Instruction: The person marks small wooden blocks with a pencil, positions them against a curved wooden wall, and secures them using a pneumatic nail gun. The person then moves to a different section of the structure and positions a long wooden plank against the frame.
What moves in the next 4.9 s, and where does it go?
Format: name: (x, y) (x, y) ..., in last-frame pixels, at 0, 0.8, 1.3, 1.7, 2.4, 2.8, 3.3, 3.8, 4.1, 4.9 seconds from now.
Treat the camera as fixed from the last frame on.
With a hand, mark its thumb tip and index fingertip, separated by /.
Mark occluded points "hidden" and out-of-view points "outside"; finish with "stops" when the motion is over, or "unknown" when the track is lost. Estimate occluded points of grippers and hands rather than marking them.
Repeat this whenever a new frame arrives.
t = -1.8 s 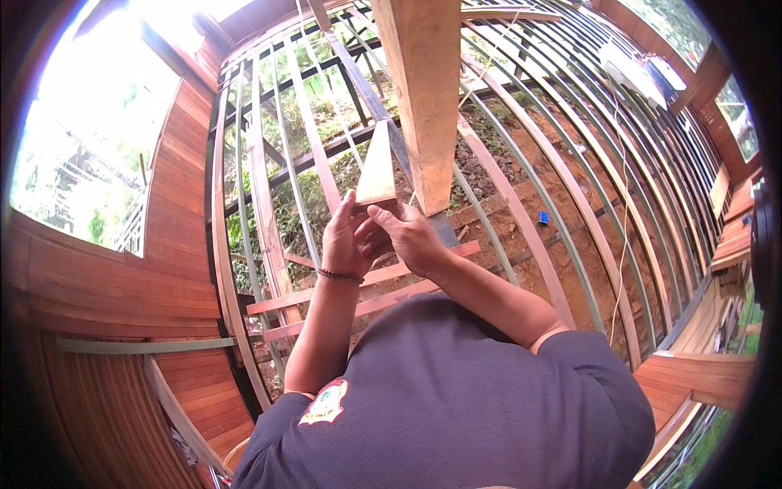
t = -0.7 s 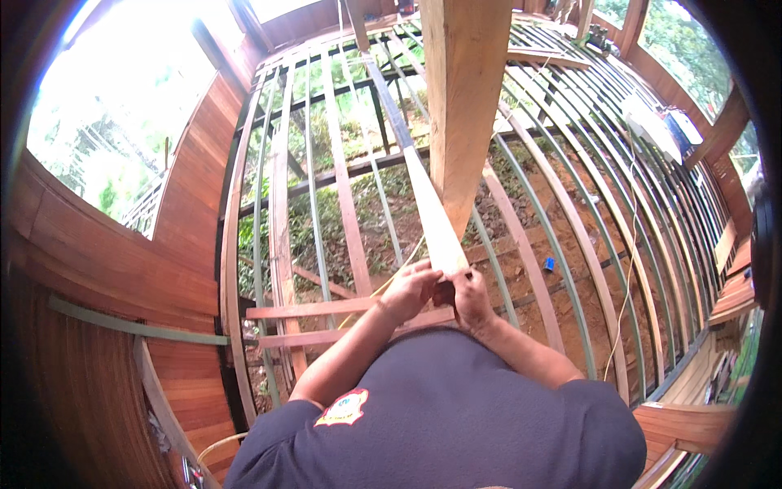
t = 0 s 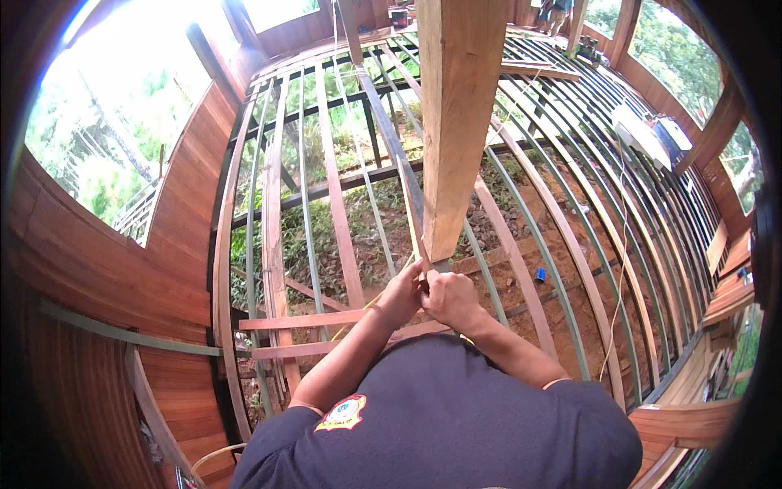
long wooden plank: (411, 220) (399, 204) (400, 197) (403, 193) (394, 197) (395, 196) (394, 199) (401, 221) (402, 234) (405, 234)
left hand: (415, 259)/(431, 266) (376, 229)/(402, 222) (367, 216)/(392, 211) (373, 207)/(401, 210) (364, 211)/(411, 215) (365, 209)/(412, 216) (371, 215)/(412, 218) (415, 255)/(424, 259) (441, 291)/(445, 295) (459, 322)/(459, 322)
right hand: (420, 290)/(432, 285) (408, 258)/(416, 231) (401, 267)/(420, 220) (403, 264)/(429, 215) (408, 265)/(434, 218) (408, 266)/(435, 219) (410, 273)/(433, 226) (445, 255)/(436, 247) (437, 263)/(435, 265) (434, 276)/(443, 278)

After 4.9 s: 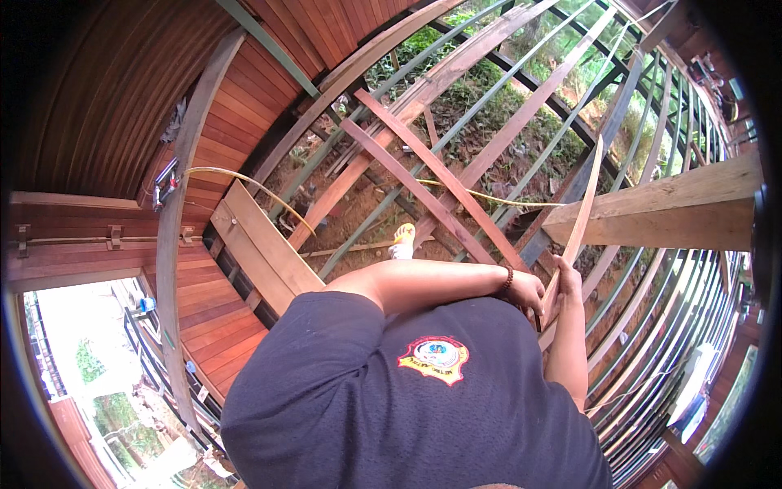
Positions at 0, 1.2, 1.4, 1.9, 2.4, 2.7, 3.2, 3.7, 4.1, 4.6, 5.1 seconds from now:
long wooden plank: (585, 210) (586, 219) (587, 218) (587, 219) (587, 217) (588, 217) (588, 216) (587, 217) (586, 215) (588, 240) (525, 192)
left hand: (541, 316)/(537, 312) (536, 305)/(529, 304) (536, 304)/(529, 302) (538, 304)/(530, 304) (538, 301)/(530, 303) (538, 302)/(529, 303) (538, 300)/(528, 302) (538, 299)/(529, 302) (539, 300)/(533, 304) (524, 273)/(524, 277) (516, 210)/(516, 218)
right hand: (556, 256)/(554, 263) (546, 252)/(547, 259) (546, 250)/(547, 258) (547, 251)/(547, 257) (547, 251)/(546, 257) (547, 250)/(546, 257) (546, 250)/(546, 257) (547, 249)/(546, 257) (550, 252)/(548, 258) (561, 293)/(563, 296) (524, 381)/(547, 354)

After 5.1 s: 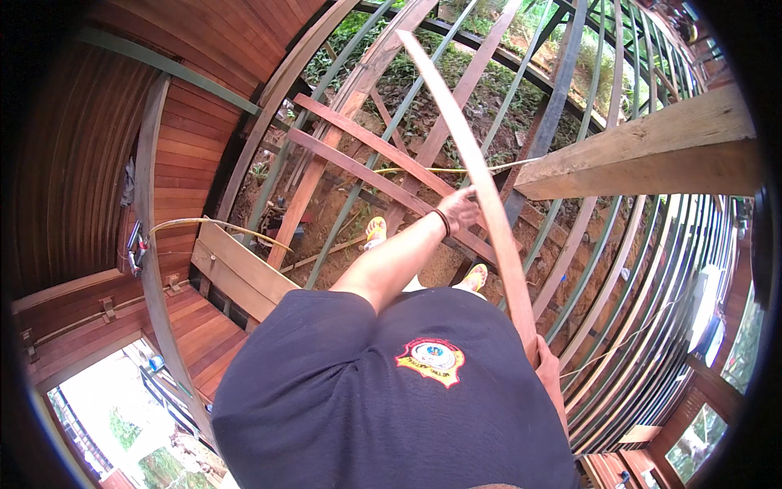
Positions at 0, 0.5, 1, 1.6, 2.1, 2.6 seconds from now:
long wooden plank: (478, 169) (405, 164) (419, 162) (420, 159) (456, 171) (483, 153)
left hand: (474, 187)/(477, 194) (444, 201)/(448, 201) (466, 213)/(468, 211) (458, 232)/(467, 230) (386, 160)/(386, 166) (385, 150)/(380, 146)
right hand: (515, 365)/(535, 332) (517, 323)/(532, 291) (506, 277)/(514, 253) (478, 287)/(493, 269) (479, 316)/(495, 307) (497, 302)/(516, 288)

